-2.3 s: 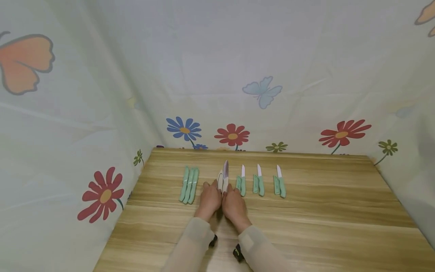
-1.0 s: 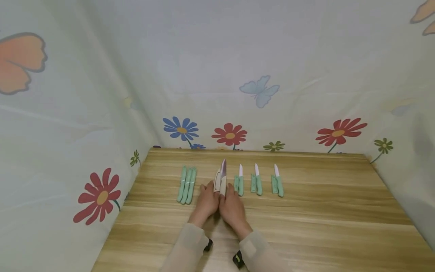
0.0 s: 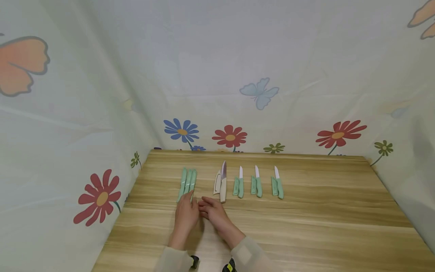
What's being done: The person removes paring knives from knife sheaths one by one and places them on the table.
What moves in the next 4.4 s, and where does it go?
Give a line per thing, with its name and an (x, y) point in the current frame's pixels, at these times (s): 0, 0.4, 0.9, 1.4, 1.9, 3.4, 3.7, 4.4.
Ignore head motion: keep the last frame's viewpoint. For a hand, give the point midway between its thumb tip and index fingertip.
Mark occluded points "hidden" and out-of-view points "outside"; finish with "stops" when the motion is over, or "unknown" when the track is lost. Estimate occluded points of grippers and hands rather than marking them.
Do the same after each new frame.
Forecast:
mint green paring knife: (192, 190) (193, 191) (195, 192) (199, 198) (212, 206) (248, 222) (250, 223) (252, 228)
mint green knife sheath: (194, 177) (193, 177) (193, 179) (197, 183) (208, 186) (247, 200) (250, 202) (251, 204)
left hand: (198, 193) (198, 193) (198, 193) (202, 197) (214, 202) (248, 220) (250, 221) (252, 210)
right hand: (207, 200) (202, 198) (204, 202) (211, 204) (217, 205) (249, 220) (251, 222) (253, 225)

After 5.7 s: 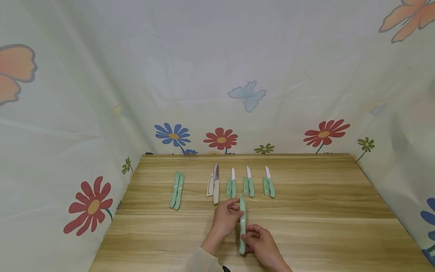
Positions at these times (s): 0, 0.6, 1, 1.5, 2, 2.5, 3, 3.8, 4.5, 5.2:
mint green paring knife: (243, 233) (240, 236) (240, 239) (241, 241) (243, 239) (246, 234) (248, 230) (250, 220) (248, 222) (242, 219)
mint green knife sheath: (243, 207) (240, 206) (239, 205) (234, 204) (237, 209) (240, 215) (241, 218) (246, 225) (243, 225) (238, 218)
left hand: (245, 204) (242, 202) (240, 200) (237, 198) (240, 203) (242, 210) (244, 214) (248, 221) (245, 221) (240, 215)
right hand: (245, 230) (242, 237) (243, 242) (244, 242) (246, 239) (249, 234) (252, 229) (255, 219) (251, 222) (246, 217)

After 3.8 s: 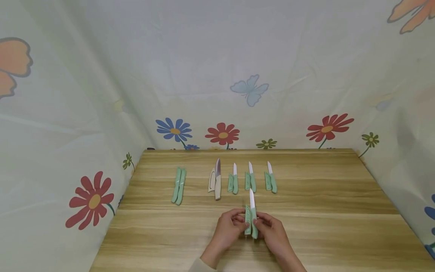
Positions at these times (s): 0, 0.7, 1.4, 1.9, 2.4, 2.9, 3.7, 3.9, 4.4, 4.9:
mint green paring knife: (254, 215) (251, 216) (246, 213) (246, 210) (247, 210) (247, 212) (246, 207) stops
mint green knife sheath: (248, 220) (245, 220) (240, 213) (241, 212) (242, 212) (242, 213) (241, 216) stops
left hand: (250, 216) (247, 216) (242, 210) (243, 210) (244, 211) (244, 211) (242, 209) (238, 208) (215, 199) (191, 193)
right hand: (257, 214) (253, 217) (248, 212) (248, 210) (250, 209) (251, 209) (252, 208) (251, 208) (229, 204) (206, 199)

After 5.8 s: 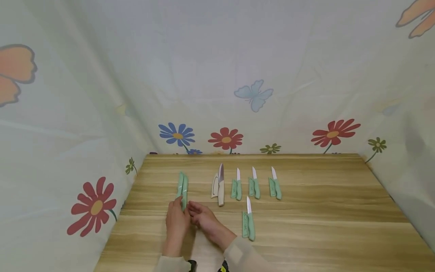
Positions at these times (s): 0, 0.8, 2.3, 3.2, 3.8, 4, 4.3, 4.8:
mint green paring knife: (184, 198) (192, 201) (236, 221) (247, 229) (244, 239) stops
mint green knife sheath: (186, 182) (192, 185) (235, 198) (247, 205) (241, 212) stops
left hand: (189, 200) (195, 203) (238, 222) (248, 226) (246, 211) stops
right hand: (195, 209) (201, 210) (239, 222) (248, 229) (247, 237) (246, 236) (244, 237) (244, 239)

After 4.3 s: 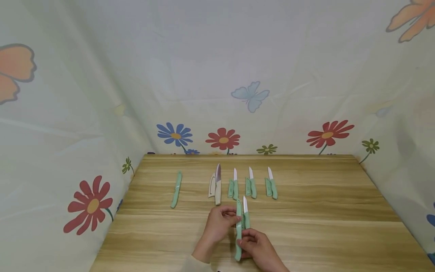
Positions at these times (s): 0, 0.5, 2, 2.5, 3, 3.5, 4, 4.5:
mint green paring knife: (239, 238) (240, 240) (237, 241) (235, 247) (240, 238) (242, 231) (241, 223) (238, 220)
mint green knife sheath: (239, 212) (240, 212) (232, 208) (226, 206) (230, 214) (235, 221) (235, 225) (233, 226)
left hand: (243, 212) (244, 213) (237, 207) (231, 204) (234, 211) (240, 220) (239, 223) (238, 224)
right hand: (241, 236) (240, 238) (239, 244) (238, 249) (242, 241) (244, 232) (244, 223) (242, 220)

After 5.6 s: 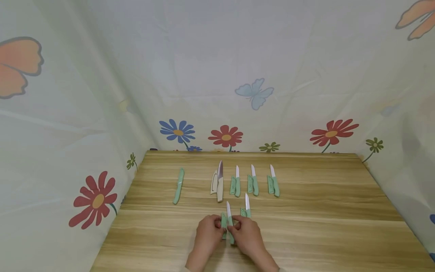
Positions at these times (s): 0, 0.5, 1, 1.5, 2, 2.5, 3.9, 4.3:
mint green paring knife: (230, 222) (230, 222) (230, 221) (229, 220) (230, 212) stops
left hand: (227, 222) (227, 222) (228, 221) (227, 221) (227, 221) (215, 213) (181, 194) (182, 192)
right hand: (232, 220) (233, 219) (233, 220) (233, 220) (233, 218) (216, 214) (188, 198) (188, 198)

